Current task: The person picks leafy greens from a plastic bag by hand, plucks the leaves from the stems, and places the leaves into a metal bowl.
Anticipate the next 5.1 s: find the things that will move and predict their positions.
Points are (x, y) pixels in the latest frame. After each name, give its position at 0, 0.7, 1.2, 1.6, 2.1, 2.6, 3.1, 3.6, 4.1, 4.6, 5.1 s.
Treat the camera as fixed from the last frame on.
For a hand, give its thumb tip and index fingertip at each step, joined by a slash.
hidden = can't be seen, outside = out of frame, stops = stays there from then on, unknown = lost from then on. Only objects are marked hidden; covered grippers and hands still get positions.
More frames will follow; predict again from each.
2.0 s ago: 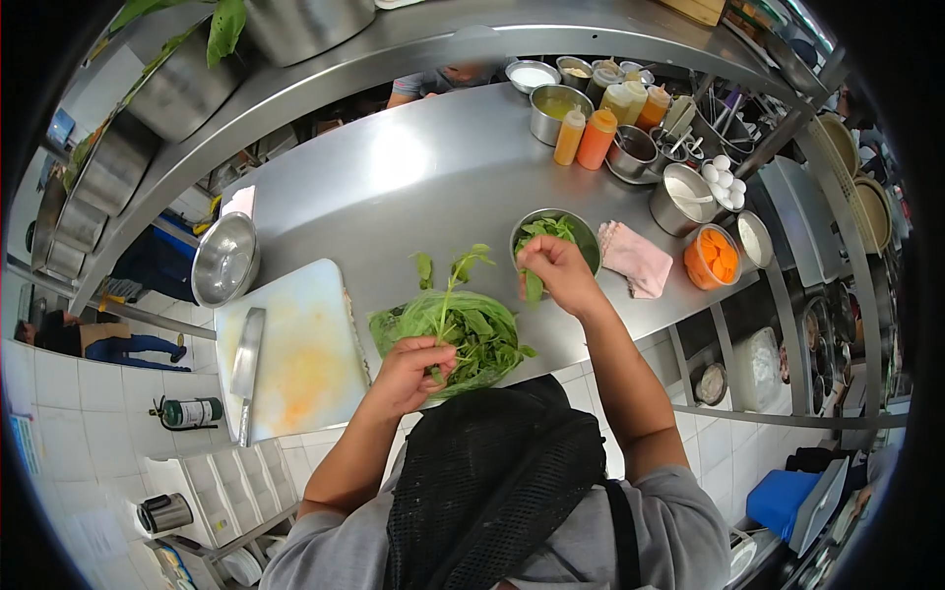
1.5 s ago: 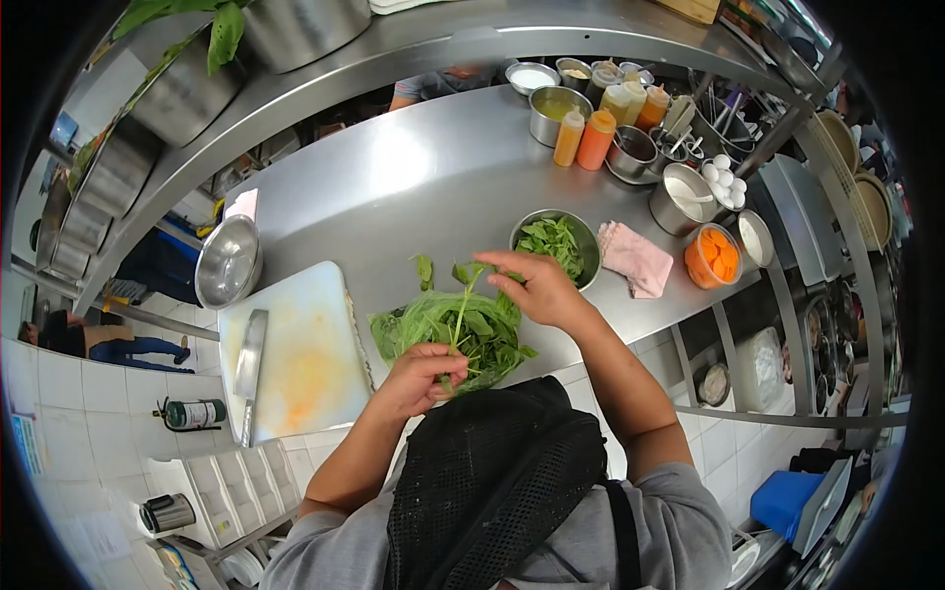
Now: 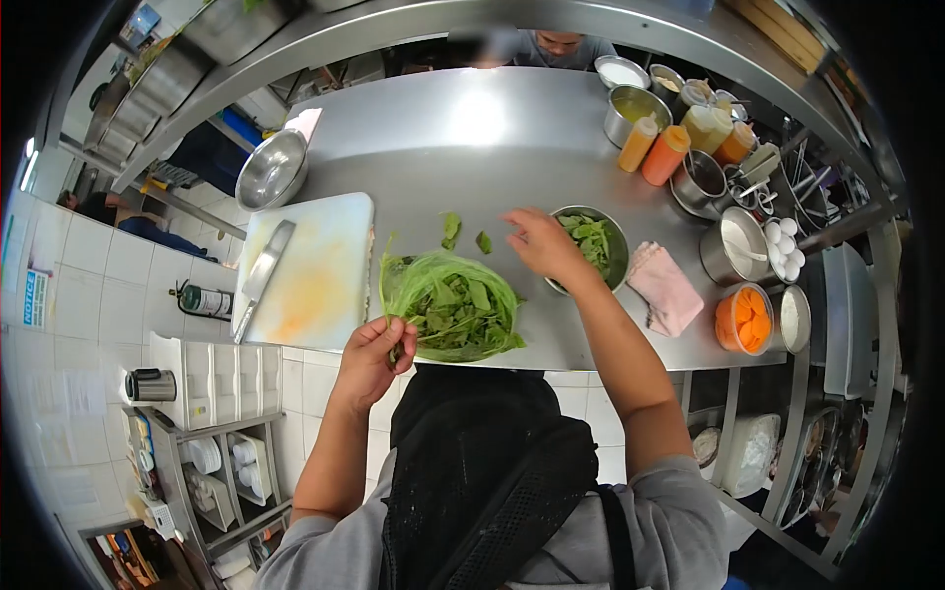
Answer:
thin leafy stem: (388, 295) (263, 282) (259, 282) (279, 260) (178, 270) hidden hidden hidden hidden hidden hidden
long loose green leaf: (450, 229) (450, 229) (448, 233) (329, 232) hidden hidden hidden hidden hidden hidden hidden
small loose green leaf: (484, 242) (296, 281) hidden hidden hidden hidden hidden hidden hidden hidden hidden
left hand: (396, 316)/(410, 329) (273, 291)/(279, 296) (265, 288)/(270, 294) (284, 263)/(289, 271) (184, 269)/(191, 273) (206, 254)/(211, 263) (212, 236)/(220, 234) (409, 295)/(417, 279) (421, 279)/(415, 267) (448, 296)/(447, 289) (425, 337)/(428, 320)
right hand: (512, 233)/(507, 214) (299, 274)/(302, 265) (439, 236)/(444, 220) (321, 234)/(321, 228) (564, 212)/(574, 220) (547, 211)/(558, 197) (487, 262)/(495, 254) (478, 296)/(478, 276) (487, 295)/(496, 287) (466, 294)/(471, 292) (544, 251)/(557, 237)

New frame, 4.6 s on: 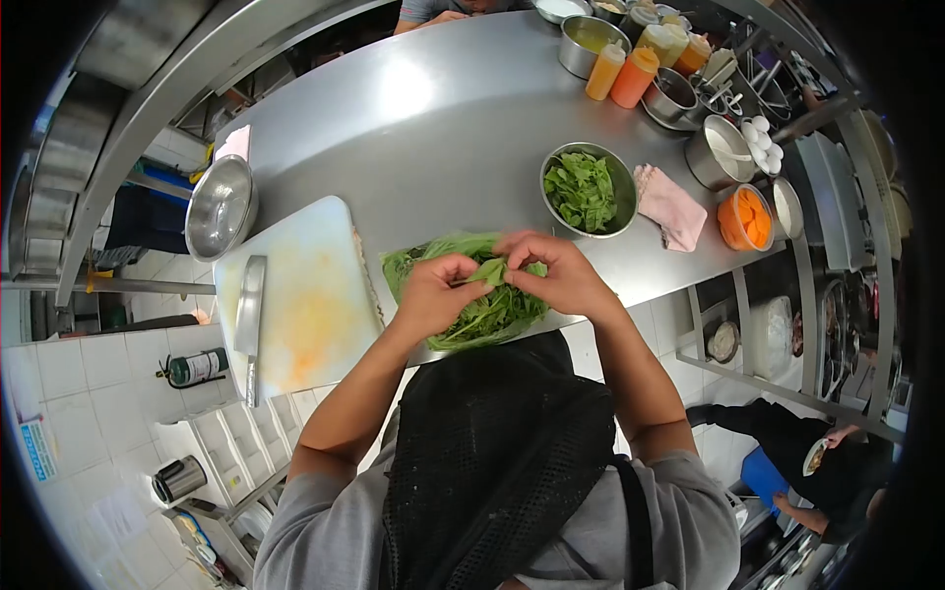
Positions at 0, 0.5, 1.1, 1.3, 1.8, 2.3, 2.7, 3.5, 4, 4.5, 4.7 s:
forked leafy stem: hidden hidden (451, 274) (409, 267) (453, 232) (455, 242) (464, 247) (460, 257) (440, 224) (441, 224) (440, 238)
left hand: (483, 279)/(479, 271) (468, 329)/(466, 311) (426, 275)/(418, 273) (383, 272)/(379, 273) (390, 263)/(400, 274) (390, 268)/(400, 280) (407, 273)/(409, 282) (407, 282)/(407, 290) (385, 265)/(393, 274) (382, 261)/(394, 271) (377, 267)/(388, 276)
right hand: (510, 272)/(515, 267) (573, 202)/(583, 185) (517, 300)/(524, 287) (518, 303)/(525, 287) (538, 238)/(529, 210) (513, 222)/(511, 222) (534, 202)/(525, 206) (536, 228)/(538, 220) (586, 174)/(590, 170) (510, 222)/(504, 216) (519, 229)/(517, 230)

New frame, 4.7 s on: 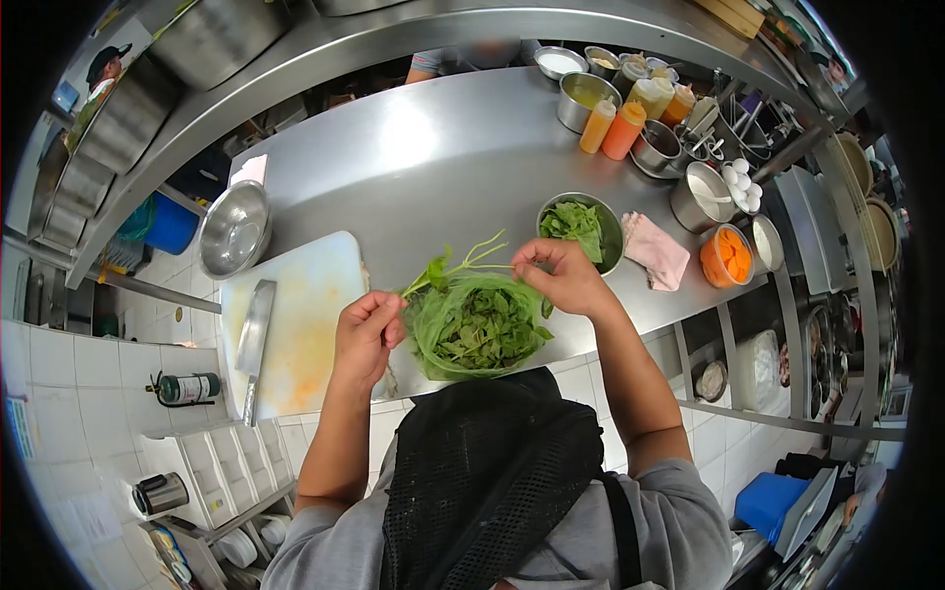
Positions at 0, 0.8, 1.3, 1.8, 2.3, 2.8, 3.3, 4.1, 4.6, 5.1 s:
forked leafy stem: (450, 270) (459, 262) (459, 269) (472, 277) (465, 303) (468, 271) (373, 300) (421, 282) (430, 281) (438, 285)
short leafy sprig: hidden hidden hidden hidden hidden hidden hidden (486, 297) (478, 295) (471, 314)
left hand: (393, 292)/(402, 302) (411, 296)/(416, 305) (413, 301)/(417, 309) (429, 303)/(431, 312) (445, 318)/(442, 324) (435, 311)/(431, 311) (422, 320)/(416, 315) (459, 317)/(461, 319) (472, 324)/(473, 331) (466, 332)/(461, 340)
right hand: (520, 265)/(517, 266) (594, 211)/(597, 207) (555, 299)/(553, 285) (541, 267)/(544, 249) (486, 302)/(482, 295) (567, 225)/(571, 209) (512, 309)/(512, 295) (507, 283)/(509, 286) (511, 303)/(511, 289) (485, 323)/(478, 310)

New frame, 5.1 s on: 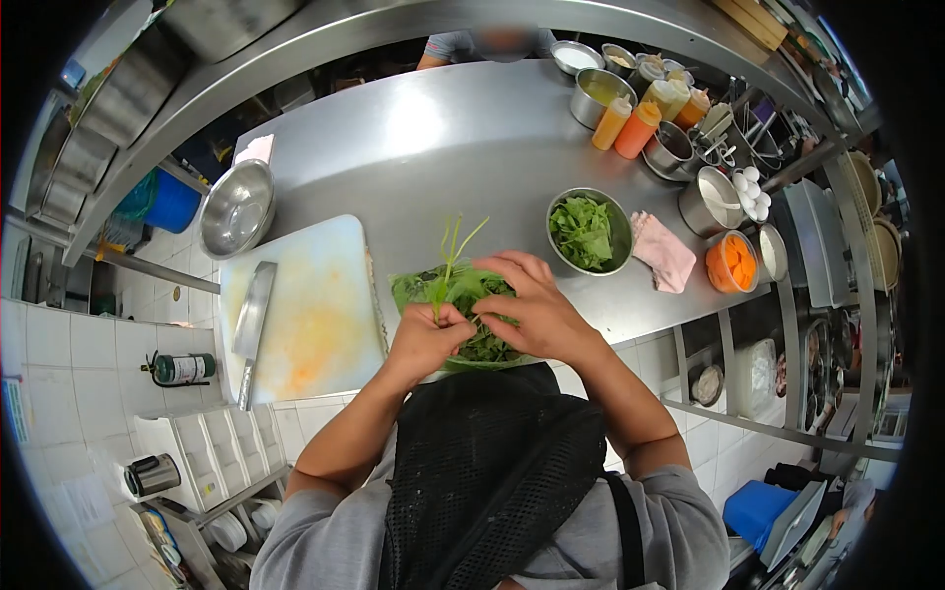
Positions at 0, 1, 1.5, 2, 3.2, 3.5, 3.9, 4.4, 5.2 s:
forked leafy stem: (446, 274) (438, 268) (445, 275) (396, 273) (467, 285) (439, 285) (390, 264) (433, 257) (470, 275)
long branching leafy stem: hidden hidden hidden hidden (482, 318) (481, 308) (460, 304) (437, 210) (495, 238)
left hand: (472, 323)/(467, 331) (473, 316)/(469, 326) (477, 322)/(472, 329) (431, 299)/(430, 320) (465, 309)/(463, 337) (443, 318)/(435, 341) (401, 300)/(394, 330) (449, 297)/(452, 301) (467, 309)/(458, 315)
right hand: (493, 315)/(487, 302) (504, 296)/(497, 291) (528, 270)/(529, 264) (518, 300)/(516, 284) (497, 313)/(497, 301) (579, 304)/(585, 288) (556, 355)/(564, 327) (546, 288)/(539, 285) (477, 321)/(472, 305)

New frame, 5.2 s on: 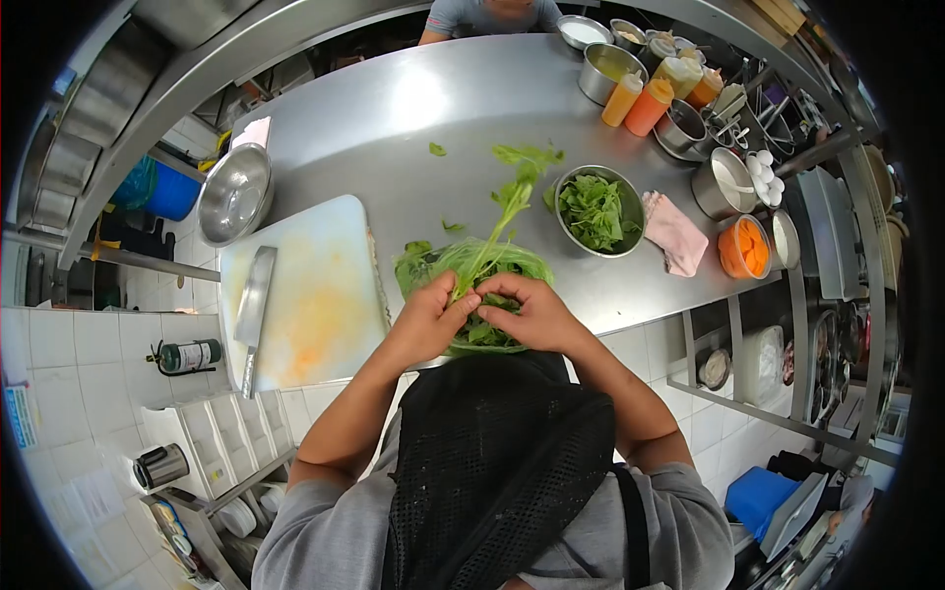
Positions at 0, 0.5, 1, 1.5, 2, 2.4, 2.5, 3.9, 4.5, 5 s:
forked leafy stem: (475, 258) (452, 249) (450, 247) (396, 245) (325, 282) (299, 294) (294, 291) (314, 292) (382, 256) (377, 270)
long branching leafy stem: (502, 218) (471, 200) (473, 198) (397, 195) (329, 239) (300, 256) (296, 253) (322, 258) (402, 222) (399, 237)
small loose green leaf: (437, 149) (437, 149) (437, 149) (437, 149) (437, 149) (437, 149) (437, 149) (513, 198) hidden hidden
small dark green leaf: (453, 227) (453, 227) (453, 227) (453, 227) (453, 227) (446, 218) (442, 212) hidden hidden hidden
left hand: (473, 294)/(464, 300) (469, 287)/(462, 292) (465, 285)/(458, 289) (417, 278)/(420, 283) (355, 312)/(362, 312) (324, 317)/(334, 320) (315, 314)/(328, 323) (337, 322)/(345, 341) (399, 291)/(400, 312) (398, 303)/(401, 325)
right hand: (484, 307)/(477, 290) (493, 291)/(487, 291) (482, 293)/(478, 299) (583, 199)/(593, 185) (533, 189)/(537, 182) (440, 218)/(438, 212) (435, 222)/(428, 214) (497, 180)/(499, 180) (628, 182)/(627, 178) (631, 184)/(624, 179)

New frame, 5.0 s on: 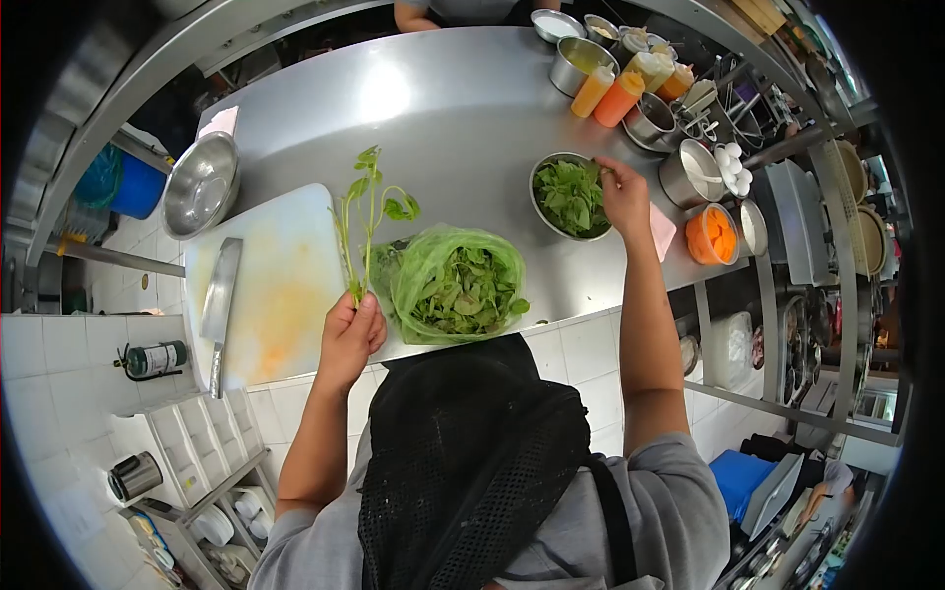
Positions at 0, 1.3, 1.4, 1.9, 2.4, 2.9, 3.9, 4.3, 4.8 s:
forked leafy stem: (347, 255) (352, 243) (356, 241) (376, 226) (390, 240) (416, 253) (364, 236) (418, 256) (452, 289)
long branching leafy stem: (371, 221) (378, 215) (383, 214) (403, 198) (421, 210) (454, 225) (435, 242) (459, 242) (471, 264)
left hand: (369, 289)/(372, 312) (371, 280)/(378, 299) (375, 281)/(382, 300) (390, 270)/(395, 291) (407, 281)/(408, 302) (424, 300)/(427, 314) (376, 281)/(383, 301) (417, 297)/(414, 309) (407, 313)/(403, 309)
right hand: (602, 171)/(595, 166) (541, 303)/(547, 281) (524, 319)/(530, 298) (558, 303)/(562, 302) (565, 261)/(565, 261) (540, 199)/(533, 207) (509, 233)/(501, 238) (514, 205)/(508, 208) (513, 223)/(507, 207)

